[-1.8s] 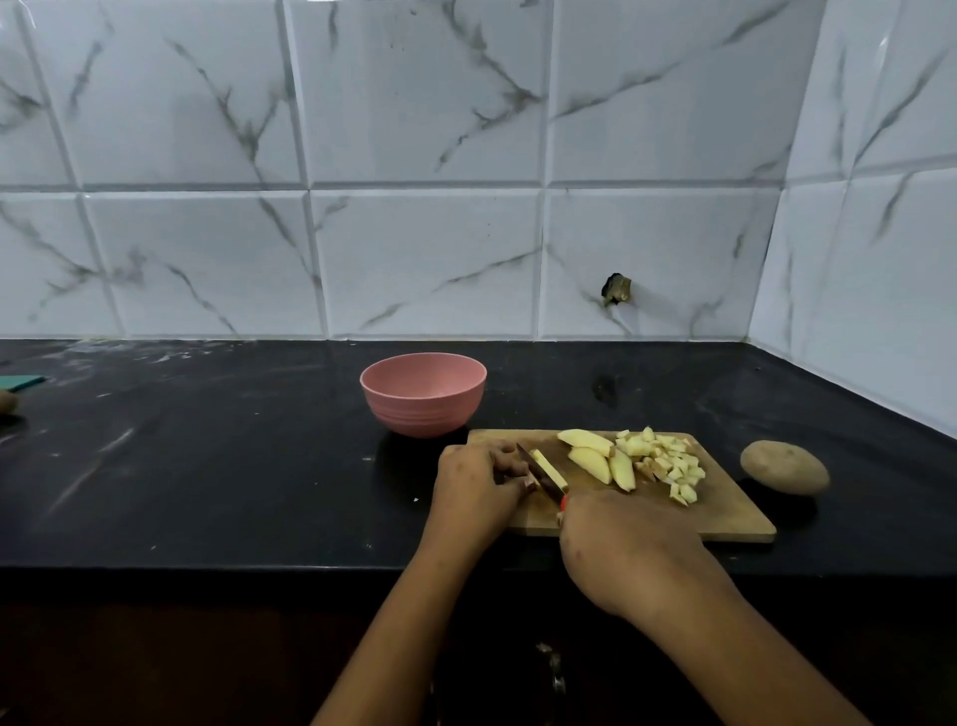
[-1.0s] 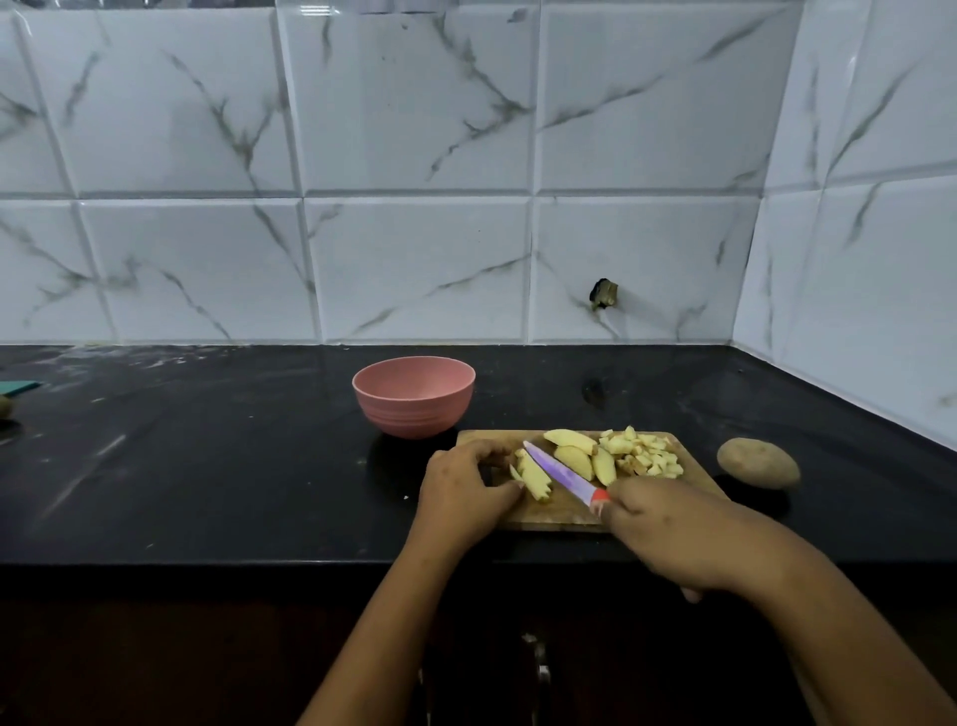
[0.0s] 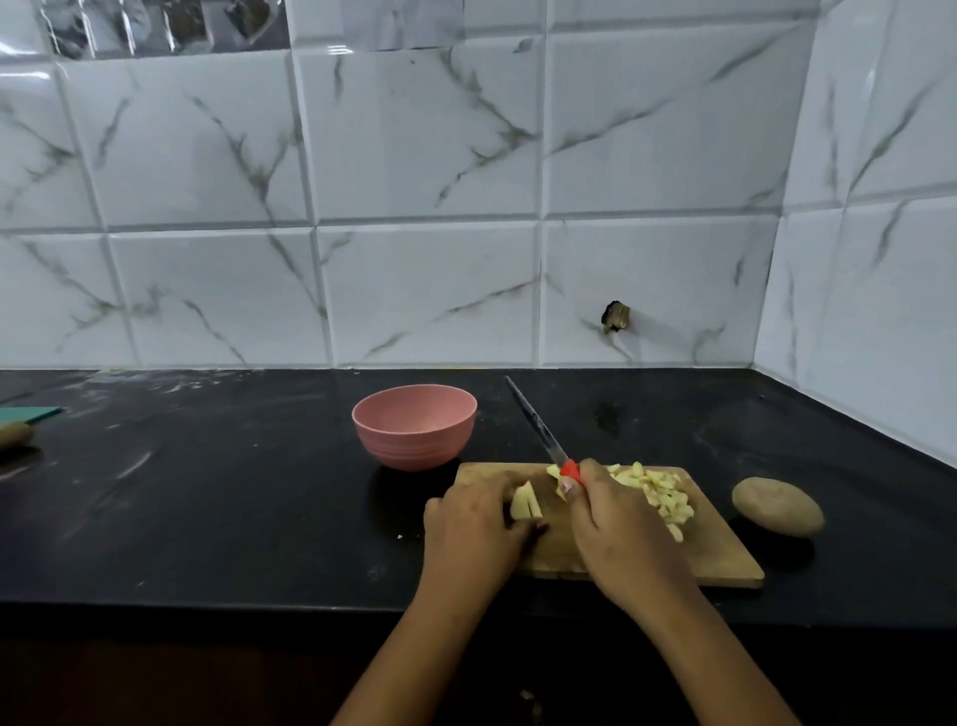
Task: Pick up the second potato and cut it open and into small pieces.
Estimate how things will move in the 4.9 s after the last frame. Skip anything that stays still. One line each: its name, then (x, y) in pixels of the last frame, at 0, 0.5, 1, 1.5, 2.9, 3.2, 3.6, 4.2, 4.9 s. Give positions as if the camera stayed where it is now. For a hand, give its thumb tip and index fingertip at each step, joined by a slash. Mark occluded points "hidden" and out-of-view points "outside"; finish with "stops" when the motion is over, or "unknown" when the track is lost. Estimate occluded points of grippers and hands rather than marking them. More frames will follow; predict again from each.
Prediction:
knife with red handle: (558, 454) (549, 456) (584, 446) (607, 441) (604, 551) (590, 556) (596, 541) (571, 551) (547, 561)
potato strip: (519, 503) (527, 500) (524, 493) (519, 496) (547, 528) (546, 528) (543, 531) (535, 531) (523, 533)
potato strip: (532, 500) (536, 491) (546, 483) (540, 486) (529, 485) stops
left hand: (542, 507)/(528, 467) (518, 509)/(528, 479) (529, 490)/(537, 477) (523, 484)/(529, 481) (537, 515)/(542, 499) (538, 515)/(547, 499) (538, 516)/(534, 511) (528, 523)/(533, 514) (499, 539)/(508, 525)
right hand: (561, 471)/(568, 493) (528, 496)/(557, 472) (559, 494)/(576, 483) (570, 483)/(593, 479) (618, 555)/(593, 489) (619, 572)/(590, 499) (636, 571)/(600, 483) (598, 566)/(569, 483) (573, 585)/(547, 499)

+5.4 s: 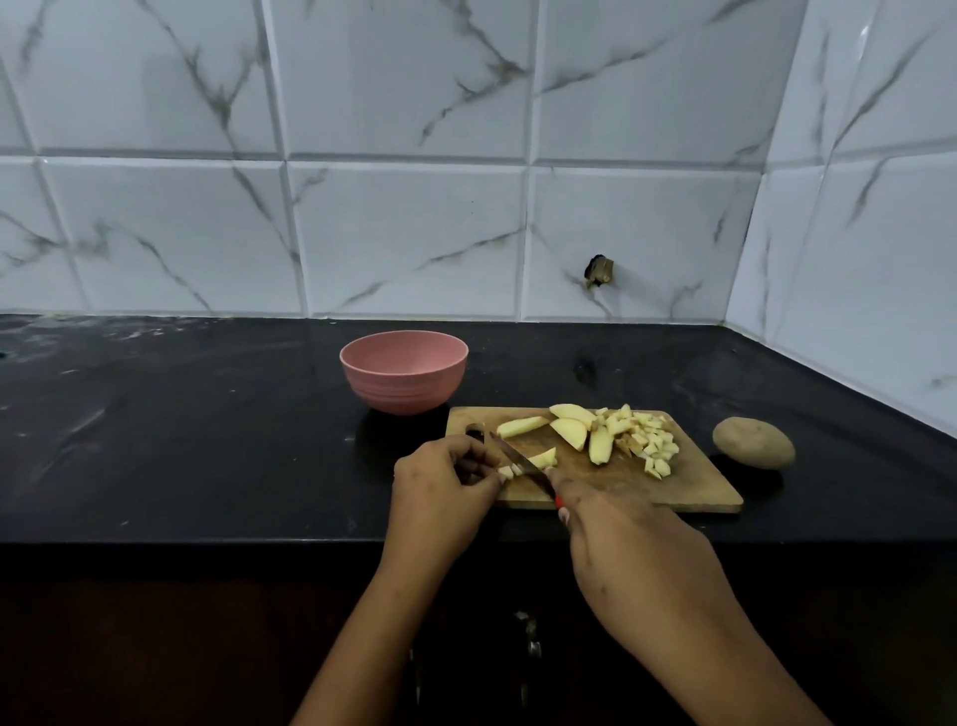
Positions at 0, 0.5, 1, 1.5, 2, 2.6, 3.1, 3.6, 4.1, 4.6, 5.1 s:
knife with red handle: (546, 485) (530, 494) (548, 508) (617, 468) (730, 451) (721, 447) (681, 418) (655, 416) (645, 402) (594, 399) (622, 367)
potato strip: (526, 466) (528, 465) (533, 463) (537, 461) (574, 460) (635, 457) (626, 458) (627, 458) (584, 429) hidden hidden
potato wedge with skin: (570, 433) (570, 433) (570, 433) (570, 433) (570, 433) hidden hidden hidden hidden (552, 444) (585, 414)
left hand: (504, 471)/(508, 460) (498, 472)/(500, 462) (497, 467)/(498, 455) (540, 479)/(524, 442) (574, 463)/(585, 440) (645, 465)/(656, 443) (615, 442)/(625, 434) (622, 441)/(614, 427) (572, 386)/(574, 384) (491, 425)/(478, 437) (519, 409)/(504, 415)
right hand: (568, 500)/(543, 422) (542, 538)/(528, 451) (569, 509)/(538, 472) (639, 476)/(610, 445) (745, 458)/(724, 425) (733, 460)/(713, 424) (664, 455)/(686, 396) (630, 455)/(663, 403) (625, 439)/(651, 401) (576, 437)/(602, 390) (616, 406)/(619, 379)

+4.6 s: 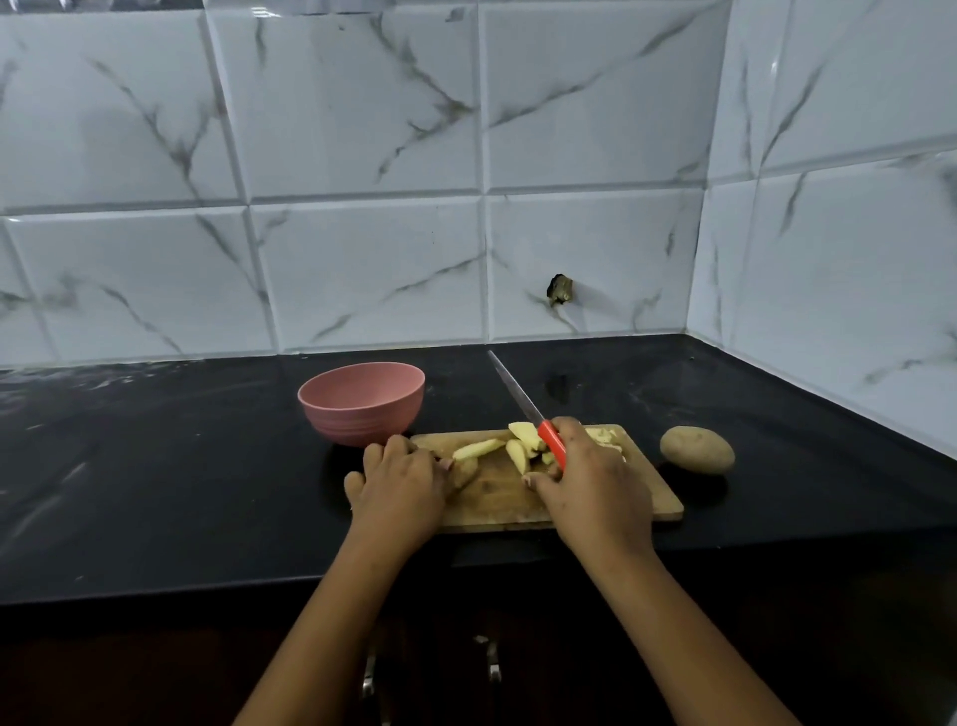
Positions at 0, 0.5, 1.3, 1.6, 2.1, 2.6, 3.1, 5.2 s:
knife with red handle: (538, 419) (564, 387) (523, 415) (495, 403) (489, 400) (496, 388) (562, 462) hidden
potato strip: (477, 449) (484, 447) (482, 447) (456, 449) (465, 445) (470, 437) (512, 481) hidden
potato wedge with skin: (462, 473) (488, 448) stops
left hand: (443, 451)/(435, 464) (470, 434)/(458, 440) (466, 444)/(470, 420) (425, 448)/(429, 432) (456, 437)/(448, 439) (453, 429)/(461, 424) (503, 483)/(509, 465) unknown
right hand: (523, 458)/(545, 411) (560, 425)/(563, 398) (516, 462)/(527, 417) (507, 438)/(512, 405) (505, 433)/(508, 400) (500, 422)/(506, 390) (568, 458)/(559, 465) unknown

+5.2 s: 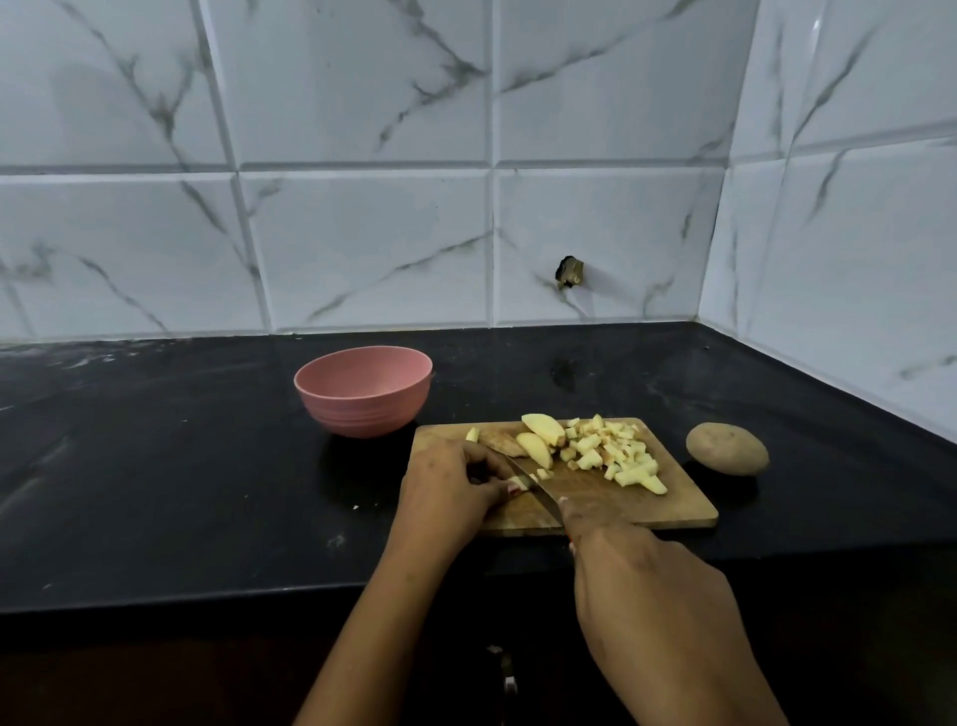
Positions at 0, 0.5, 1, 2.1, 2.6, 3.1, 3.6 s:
knife with red handle: hidden hidden (550, 515) (635, 526) (626, 513) (608, 508) (564, 515)
potato strip: hidden hidden (509, 485) (570, 480) hidden hidden hidden
potato strip: (473, 436) (473, 436) (473, 436) (473, 436) (476, 440) (513, 485) (519, 485)

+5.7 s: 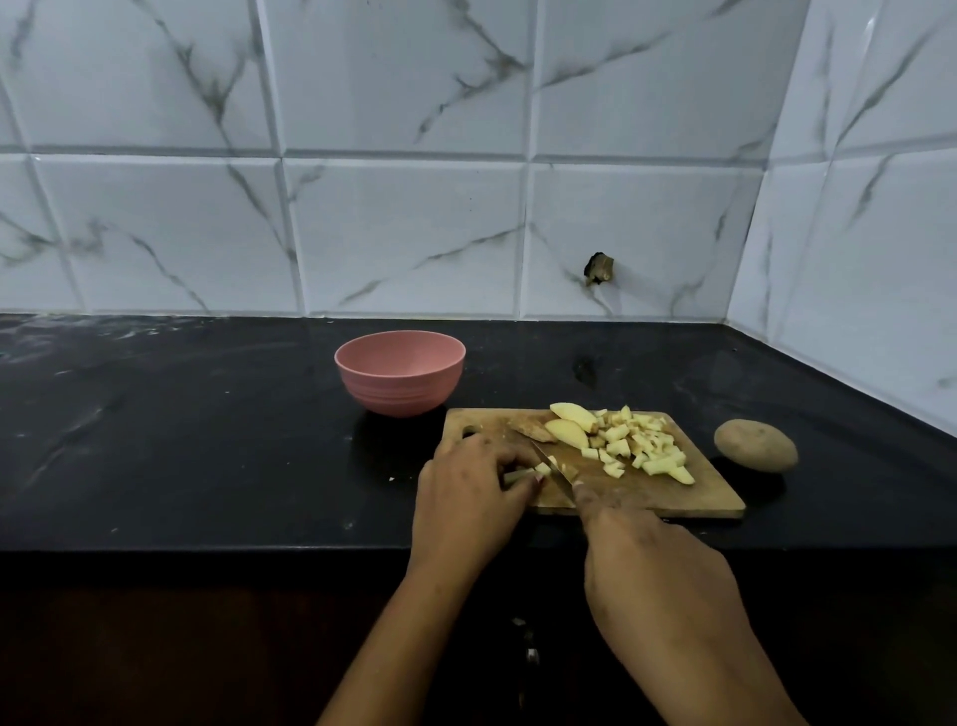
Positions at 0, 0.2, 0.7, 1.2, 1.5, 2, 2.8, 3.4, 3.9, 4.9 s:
knife with red handle: (565, 485) (570, 491) (546, 502) (549, 492) (530, 502) (534, 497) (662, 490) (640, 498) (649, 491) (619, 500)
potato strip: (538, 472) (541, 471) (518, 478) (515, 477) (516, 474) (513, 479) hidden hidden hidden hidden
potato wedge with skin: (531, 430) (531, 430) (531, 430) (531, 430) (531, 430) (531, 430) (537, 431) (542, 433) (534, 436) (526, 456)
left hand: (546, 457)/(541, 446) (547, 456)/(542, 449) (514, 473)/(520, 469) (508, 476)/(512, 466) (502, 474)/(489, 460) (503, 477)/(485, 462) (564, 439)/(583, 428) (527, 424)/(536, 413) (517, 424)/(529, 416) (523, 427)/(494, 439)
right hand: (459, 545)/(443, 469) (590, 546)/(563, 451) (573, 530)/(554, 445) (570, 520)/(549, 438) (554, 556)/(536, 453) (565, 551)/(541, 457) (679, 491)/(653, 447) (662, 496)/(632, 455) (664, 499)/(634, 457) (633, 508)/(613, 461)

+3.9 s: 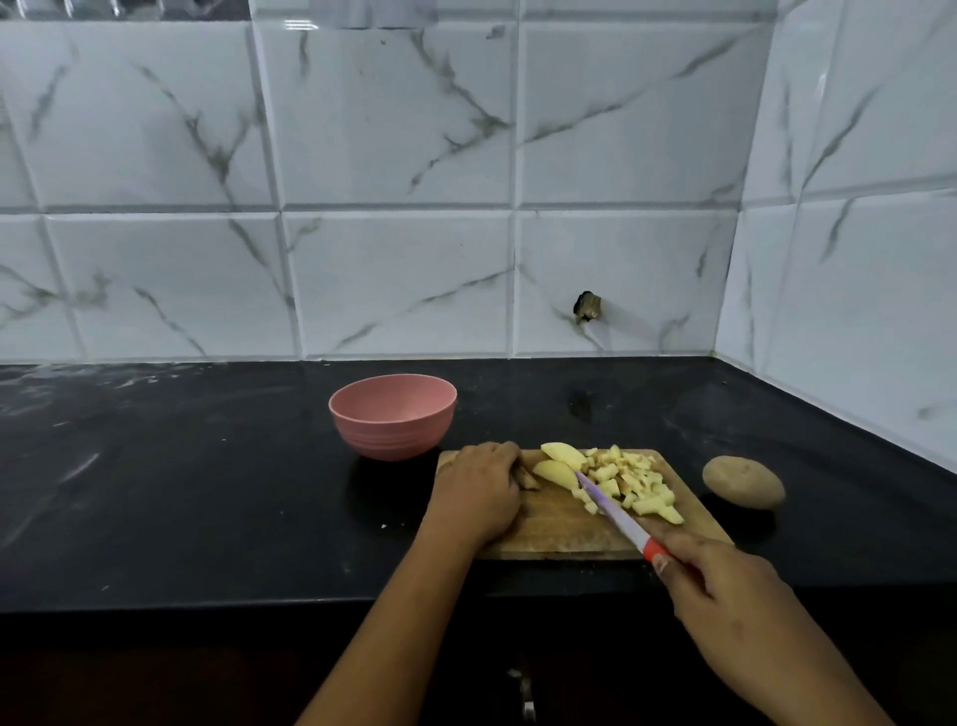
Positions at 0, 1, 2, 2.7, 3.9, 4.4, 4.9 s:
knife with red handle: (636, 533) (607, 543) (554, 520) (547, 520) (570, 554) (562, 527) (549, 515)
potato wedge with skin: (525, 477) (516, 500) (528, 511) (526, 511) (517, 505) (523, 508) (524, 509)
left hand: (507, 466)/(520, 457) (512, 470)/(485, 482) (527, 496)/(514, 487) (525, 498)/(513, 486) (511, 497)/(504, 478) (534, 504)/(520, 482) (530, 502)/(520, 480)
right hand: (650, 541)/(620, 499) (620, 551)/(600, 503) (569, 524)/(548, 466) (560, 537)/(544, 467) (586, 550)/(558, 496) (575, 528)/(558, 478) (565, 519)/(544, 476)

